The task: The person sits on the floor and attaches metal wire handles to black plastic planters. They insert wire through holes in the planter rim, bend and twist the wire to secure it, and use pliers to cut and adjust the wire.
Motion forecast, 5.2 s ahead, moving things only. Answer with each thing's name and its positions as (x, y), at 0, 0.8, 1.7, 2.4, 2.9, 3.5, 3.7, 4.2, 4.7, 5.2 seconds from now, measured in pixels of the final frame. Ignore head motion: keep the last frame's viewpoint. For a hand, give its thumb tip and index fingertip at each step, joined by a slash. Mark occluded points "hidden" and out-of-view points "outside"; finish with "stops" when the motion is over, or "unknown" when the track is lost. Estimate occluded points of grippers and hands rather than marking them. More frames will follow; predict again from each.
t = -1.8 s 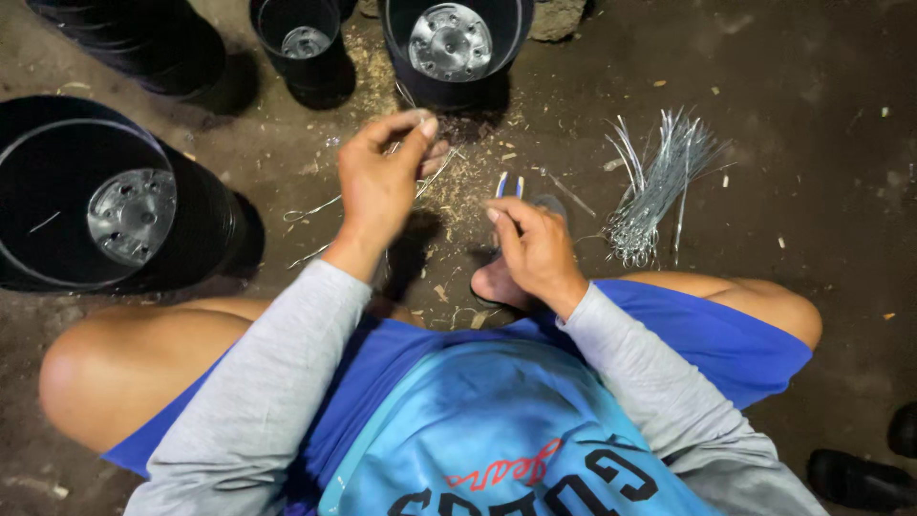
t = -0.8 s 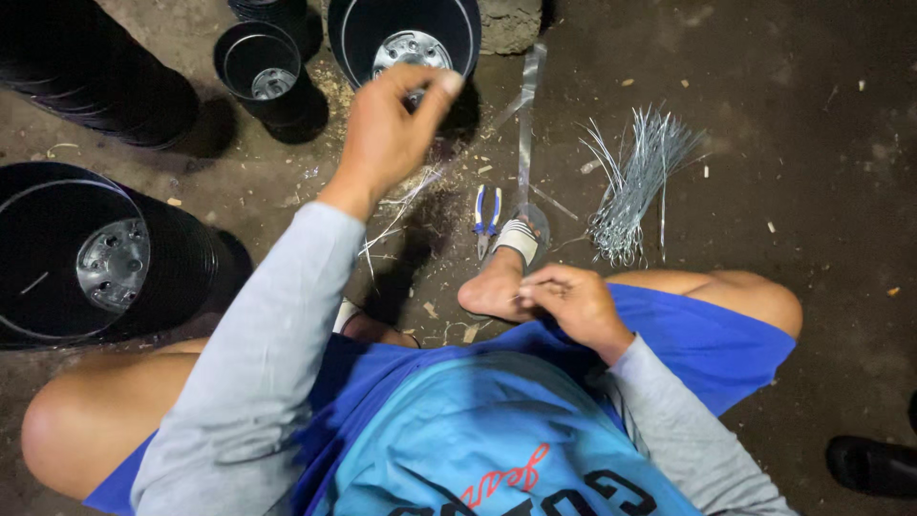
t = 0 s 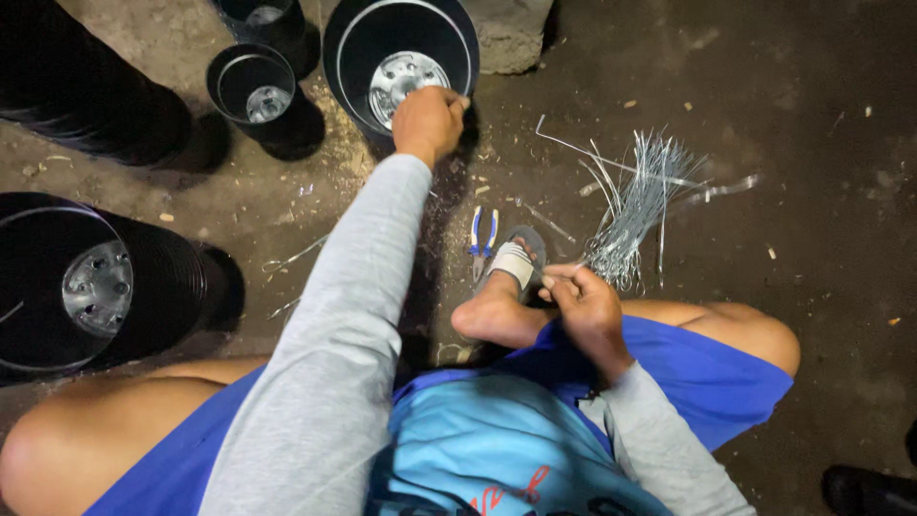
black plastic planter: (401, 64) (466, 191) (468, 290) (457, 255) (457, 259) (448, 264) (450, 263) stops
twisted wire hanger: (673, 183) (789, 150) (584, 155) (558, 159) (555, 172) (523, 165) (550, 203) (574, 211) (524, 176) (531, 180)
left hand: (473, 92)/(467, 93) (420, 143)/(424, 126) (432, 253)/(441, 242) (471, 284)/(476, 271) (488, 286)/(480, 272) (480, 285)/(480, 277) (480, 287)/(480, 279) (477, 290)/(478, 283) (481, 292)/(480, 290) (480, 290)/(470, 278)
right hand: (548, 280)/(544, 270) (617, 228)/(634, 187) (493, 252)/(494, 215) (502, 272)/(499, 249) (489, 292)/(488, 267) (482, 293)/(477, 263) (483, 295)/(487, 270) (485, 293)/(490, 283) (490, 294)/(495, 288) (498, 292)/(495, 280)

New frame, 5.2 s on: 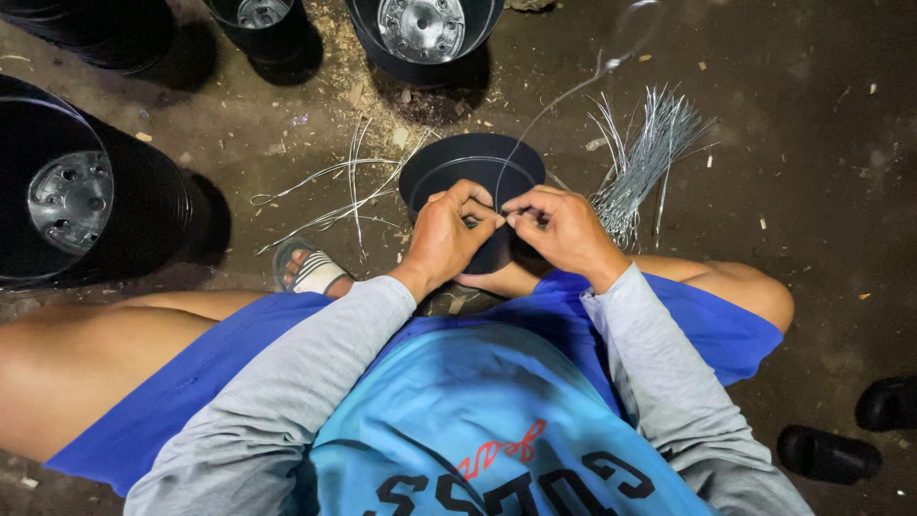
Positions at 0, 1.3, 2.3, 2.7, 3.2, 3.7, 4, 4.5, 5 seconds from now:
black plastic planter: (471, 182) (474, 184) (474, 183) (488, 212) (462, 211) (470, 239) stops
twisted wire hanger: (559, 100) (550, 90) (554, 84) (553, 55) (500, 42) (554, 41) (560, 44) (531, 50) (533, 54)
left hand: (494, 219)/(484, 205) (504, 202)/(502, 199) (503, 201)/(497, 198) (497, 183)/(492, 185) (449, 141)/(446, 146) (392, 100)/(404, 138) (375, 102)/(395, 137) (378, 105)/(396, 139) (389, 107)/(401, 143)
right hand: (513, 221)/(510, 210) (500, 217)/(514, 218) (499, 233)/(503, 221) (611, 181)/(647, 155) (627, 205)/(627, 205) (603, 199)/(596, 194) (610, 188)/(602, 181) (573, 196)/(562, 186) (573, 197)/(561, 188)

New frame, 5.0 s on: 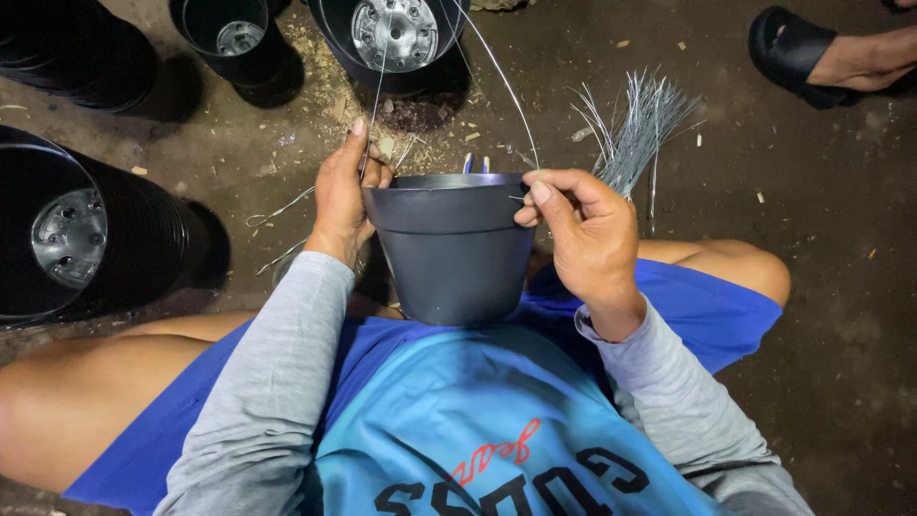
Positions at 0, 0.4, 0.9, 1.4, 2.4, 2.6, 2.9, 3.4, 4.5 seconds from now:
black plastic planter: (453, 244) (453, 243) (450, 241) (483, 173) (474, 170) (472, 171) (472, 172) (462, 174) (470, 169)
twisted wire hanger: (487, 50) (480, 54) (484, 60) (451, 95) (444, 109) (456, 107) (466, 109) stops
left hand: (356, 118)/(373, 151) (359, 119)/(375, 155) (367, 117)/(379, 156) (448, 185)/(443, 169) (491, 211)/(489, 203) (488, 215)/(478, 202) (491, 214)/(484, 198) (499, 199)/(500, 198) (500, 204)/(498, 198)
right hand: (540, 187)/(529, 179) (529, 191)/(522, 182) (513, 218)/(523, 212) (493, 216)/(516, 207) (492, 226)/(505, 210) (501, 213)/(502, 201) (498, 212)/(503, 208) (507, 211)/(510, 207) (509, 230)/(509, 218)

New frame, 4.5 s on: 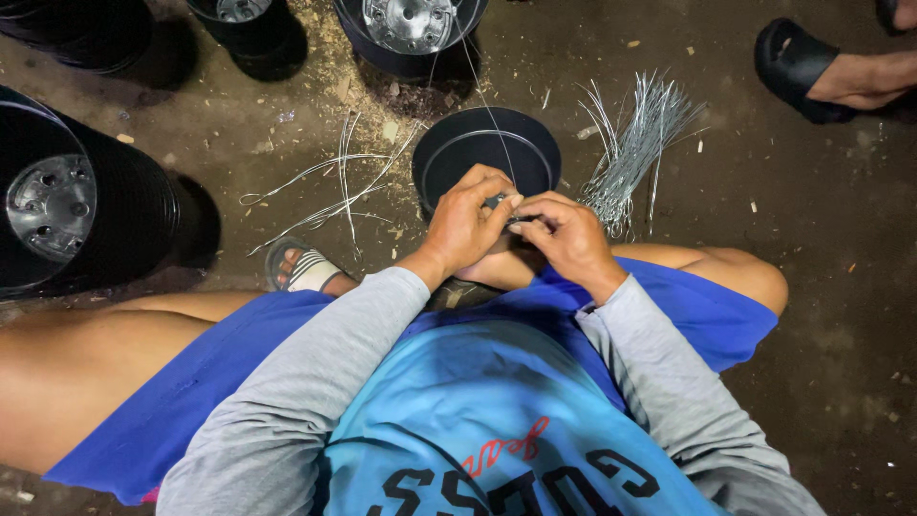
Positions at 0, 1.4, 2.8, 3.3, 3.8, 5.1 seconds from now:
black plastic planter: (486, 163) (482, 177) outside outside stops
twisted wire hanger: (483, 97) (447, 80) hidden hidden hidden hidden
left hand: (513, 201)/(511, 195) (454, 83)/(469, 67) unknown
right hand: (518, 228)/(519, 215) (508, 243)/(510, 237) (104, 216)/(83, 179) (72, 276)/(48, 231) (375, 228)/(373, 222) (350, 200)/(324, 192)

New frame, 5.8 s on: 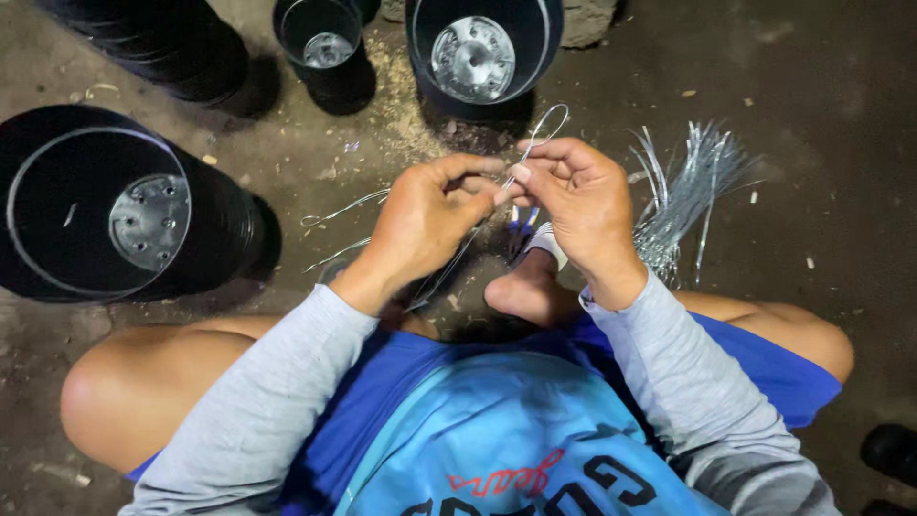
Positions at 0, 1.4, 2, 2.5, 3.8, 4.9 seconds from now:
twisted wire hanger: (502, 189) (445, 157) (398, 144) (387, 134) (433, 164) (425, 142)
left hand: (495, 195)/(501, 171) (445, 146)/(447, 146) (405, 127)/(397, 122) (406, 134)/(392, 124) (448, 170)/(456, 155) (407, 129)/(427, 117)
right hand: (523, 171)/(521, 150) (501, 219)/(487, 201) (502, 266)/(503, 264) (489, 266)/(492, 259) (502, 248)/(496, 238) (561, 244)/(568, 222)

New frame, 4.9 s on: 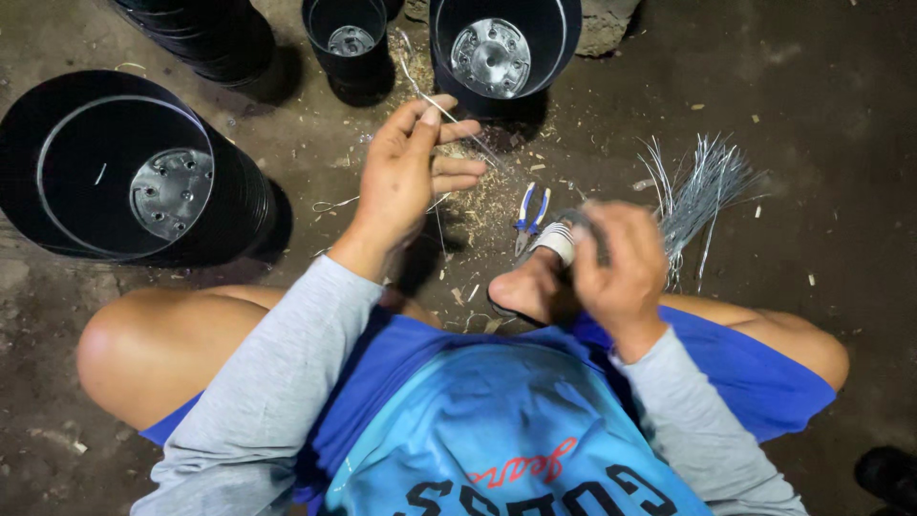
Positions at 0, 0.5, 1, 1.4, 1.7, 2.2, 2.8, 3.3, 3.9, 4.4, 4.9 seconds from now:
black plastic planter: (504, 39) (504, 39) (504, 39) (515, 16) (521, 11) outside (536, 276) (541, 285) (544, 287) (534, 227) (540, 234)
twisted wire hanger: (451, 122) (459, 191) (700, 68) (761, 46) (766, 51) (806, 21) (586, 96) (571, 120) (549, 130) (508, 147) (532, 142)
left hand: (432, 113)/(450, 104) (468, 154)/(460, 126) (496, 82)/(502, 49) (480, 65)/(472, 70) (481, 61)/(470, 71) (534, 40)/(518, 37) (531, 235)/(527, 249) (529, 248)/(548, 234) (537, 256)/(552, 238) (562, 263)/(567, 253) (566, 266)/(568, 252)
right hand: (574, 234)/(583, 211) (507, 293)/(509, 284) (593, 239)/(597, 234) (616, 220)/(619, 214) (618, 217)/(623, 210) (673, 200)/(683, 190) (566, 246)/(570, 229) (568, 249)/(574, 231) (570, 254)/(574, 236) (577, 265)/(580, 246) (571, 273)/(582, 254)

